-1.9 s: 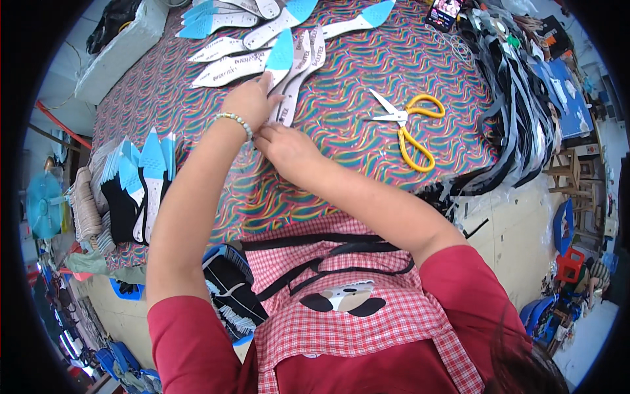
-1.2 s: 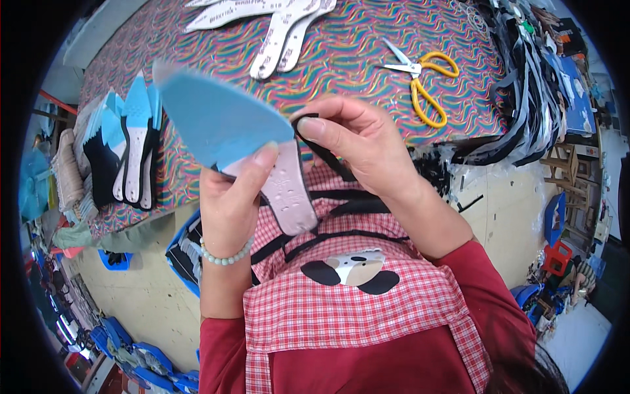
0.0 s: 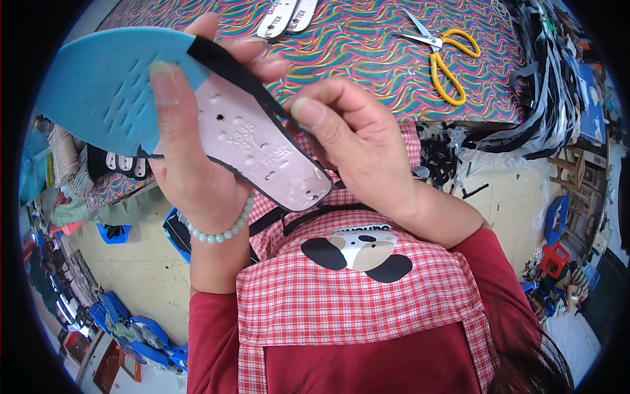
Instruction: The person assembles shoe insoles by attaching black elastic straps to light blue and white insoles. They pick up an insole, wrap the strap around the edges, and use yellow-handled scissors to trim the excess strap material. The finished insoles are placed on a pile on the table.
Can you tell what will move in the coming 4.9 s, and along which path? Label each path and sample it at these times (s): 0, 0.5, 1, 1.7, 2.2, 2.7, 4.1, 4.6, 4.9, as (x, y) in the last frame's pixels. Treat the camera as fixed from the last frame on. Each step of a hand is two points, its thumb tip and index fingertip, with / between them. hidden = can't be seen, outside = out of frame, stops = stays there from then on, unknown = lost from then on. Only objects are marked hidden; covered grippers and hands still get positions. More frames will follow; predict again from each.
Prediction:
light blue and white insole: (197, 108) (219, 53) (187, 83) (252, 57) (278, 115) (255, 91) (248, 108) (252, 89) (247, 90)
black elastic strap: (271, 101) (283, 67) (296, 109) (342, 39) (336, 41) (205, 11) (236, 61) (279, 105) (315, 75)
left hand: (153, 80)/(208, 26) (292, 53)/(296, 40) (225, 55)/(278, 59) (272, 103)/(274, 82) (302, 110)/(308, 93) (263, 39)/(302, 29) (277, 85)/(296, 89) (272, 98)/(292, 92) (250, 78)/(280, 68)
right hand: (302, 106)/(286, 105) (300, 104)/(315, 84) (317, 82)/(309, 31) (350, 75)/(345, 47) (408, 42)/outside (315, 90)/(320, 73) (325, 130)/(327, 131) (348, 144)/(337, 107) (451, 79)/(458, 46)

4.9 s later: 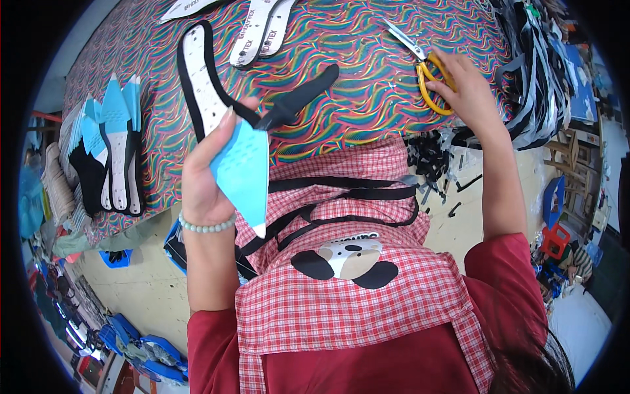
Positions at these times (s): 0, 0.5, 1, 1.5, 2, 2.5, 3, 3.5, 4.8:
light blue and white insole: (224, 126) (227, 120) (227, 103) (258, 151) (298, 201) (124, 133) (123, 142) stops
yellow-handled scissors: (425, 61) (365, 172) (393, 100) (435, 51) stops
black elastic strap: (290, 101) (273, 107) (324, 84) (350, 59) (350, 59) (340, 69) (435, 182) hidden hidden
black elastic strap: hidden hidden hidden (276, 195) (276, 195) (276, 195) (294, 218) (221, 282) (187, 196)
left hand: (223, 120)/(252, 103) (214, 117)/(252, 93) (225, 101)/(255, 95) (109, 135)/(174, 45) (253, 223)/(263, 177) (130, 155)/(119, 142) (241, 244)/(256, 249) (167, 258)/(177, 246) (196, 198)/(204, 183)
right hand: (432, 84)/(437, 48) (355, 221)/(346, 135) (388, 122)/(398, 67) (321, 145)/(333, 143) (365, 159)/(364, 162) (352, 78)/(347, 56) (463, 161)/(458, 152) (243, 241)/(245, 235) (190, 186)/(186, 182)

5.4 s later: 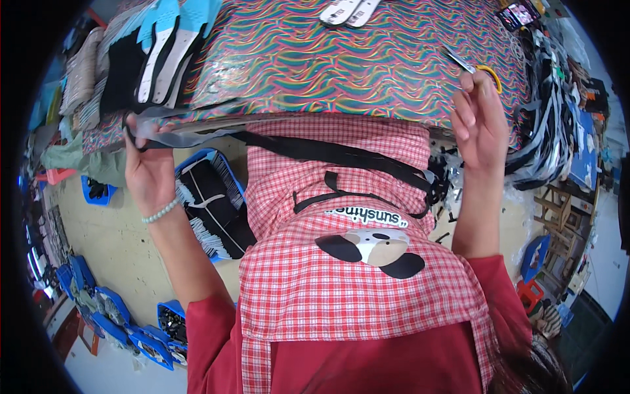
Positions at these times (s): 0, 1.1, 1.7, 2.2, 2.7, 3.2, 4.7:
light blue and white insole: (365, 11) (365, 11) (365, 11) (365, 11) outside outside (334, 73)
light blue and white insole: (340, 10) (340, 10) (340, 10) (340, 10) (337, 9) (330, 10) outside
black elastic strap: (271, 144) (244, 208) (435, 72) (426, 115) (441, 129) (392, 148) (436, 98)
left hand: (134, 130)/(148, 107) (78, 233)/(79, 224) (384, 107)/(359, 34) (380, 82)/(393, 42) outside (337, 5)/outside (375, 59)/(371, 46)
right hand: (463, 81)/(440, 80) (506, 286)/(505, 288) (456, 34)/(432, 18) (480, 53)/(460, 40) (436, 85)/(424, 69) (328, 60)/(322, 46) (425, 72)/(412, 68)

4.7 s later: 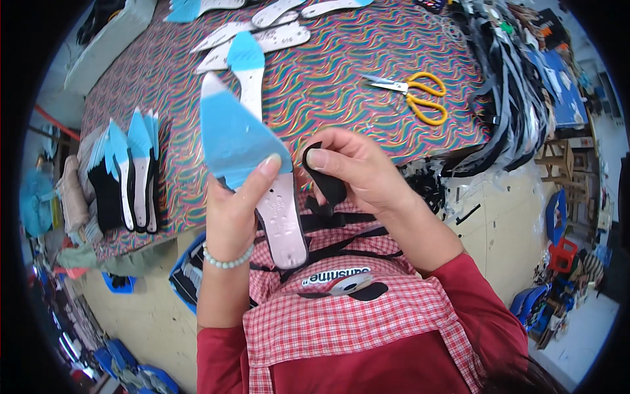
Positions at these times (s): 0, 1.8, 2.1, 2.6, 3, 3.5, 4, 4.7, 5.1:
light blue and white insole: (256, 175) (234, 139) (205, 167) (186, 180) (247, 194) (241, 191) (233, 194) (233, 177) (221, 191)
black elastic strap: (327, 185) (295, 186) (287, 192) (271, 177) (286, 171) (257, 149) (255, 185) (271, 180) (276, 200)
left hand: (270, 164)/(268, 145) (266, 158)/(267, 137) (242, 160)/(276, 162) (164, 158)/(183, 157) (248, 199)/(239, 174) (252, 190)/(258, 159) (213, 169)/(239, 147) (253, 165)/(265, 161) (249, 200)/(262, 182)
right hand: (312, 159)/(303, 157) (292, 148)/(291, 128) (287, 164)/(268, 135) (274, 209)/(275, 171) (298, 189)/(293, 164) (290, 169)/(285, 152) (281, 202)/(284, 192) (295, 188)/(294, 188) (269, 226)/(263, 190)

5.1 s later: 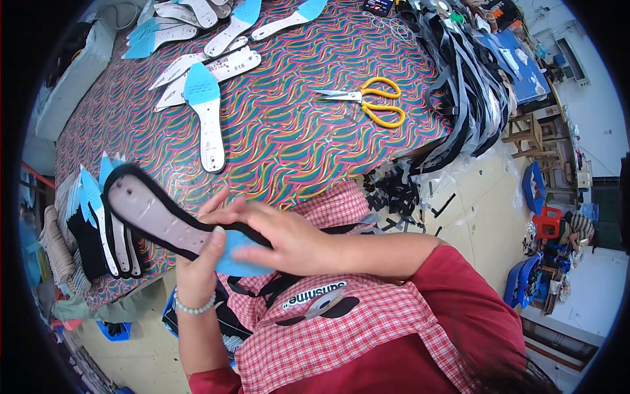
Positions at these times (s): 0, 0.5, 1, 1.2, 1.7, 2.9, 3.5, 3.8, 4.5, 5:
light blue and white insole: (192, 231) (201, 223) (203, 219) (199, 232) (190, 206) (166, 255) (119, 212) stops
light blue and white insole: (208, 116) (208, 116) (208, 116) (208, 116) (208, 116) (208, 116) (208, 116) (214, 130) (194, 209) (196, 211)
yellow-handled scissors: (364, 98) (364, 99) (350, 165) (310, 250) (331, 129) (351, 89) stops
black elastic strap: (246, 231) (248, 224) (238, 191) (233, 205) (249, 252) (249, 252) (271, 220) (290, 211) (254, 216) (259, 219)
left hand: (220, 237)/(230, 216) (190, 206)/(200, 193) (198, 200)/(214, 183) (191, 210)/(215, 191) (208, 196)/(224, 182) (182, 271)/(164, 243) (144, 166)/(136, 150) (214, 124)/(199, 107) (202, 203)/(193, 174) (206, 207)/(199, 187)
right hand: (244, 258)/(232, 223) (383, 116)/(382, 86) (338, 192)/(334, 150) (304, 280)/(279, 225) (331, 151)/(333, 109) (192, 214)/(204, 227) (247, 182)/(247, 171) (287, 180)/(281, 174) (228, 190)/(225, 186) (226, 197)/(227, 185)

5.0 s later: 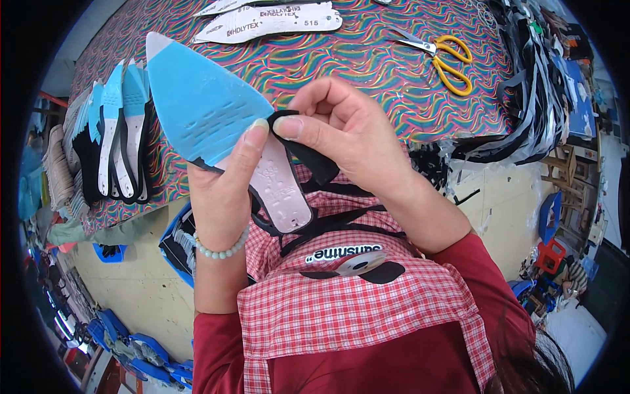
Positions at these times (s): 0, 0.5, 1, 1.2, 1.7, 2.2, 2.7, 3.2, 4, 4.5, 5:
light blue and white insole: (236, 133) (207, 163) (214, 145) (230, 125) (242, 116) (176, 169) (268, 156) (243, 182) (247, 140) (237, 147) (93, 233)
black elastic strap: (313, 160) (286, 162) (272, 141) (271, 121) (305, 165) (281, 145) (310, 125) (279, 106) (282, 145) (275, 147) (148, 221)
left hand: (251, 131)/(245, 105) (214, 127)/(245, 76) (163, 124)/(226, 64) (208, 83)/(243, 62) (260, 111)/(296, 99) (139, 126)/(166, 118) (258, 157)/(245, 127) (246, 172)/(266, 114) (228, 108)/(271, 103) (258, 135)/(279, 113) (79, 223)/(83, 199)
right hand: (285, 123)/(287, 108) (278, 148)/(264, 148) (299, 158)/(296, 152) (291, 163)/(295, 153) (288, 106)/(274, 80) (299, 167)/(289, 124) (325, 146)/(315, 115) (328, 140)/(320, 114) (296, 158)/(305, 145) (296, 168)/(296, 157) (422, 69)/(421, 40)

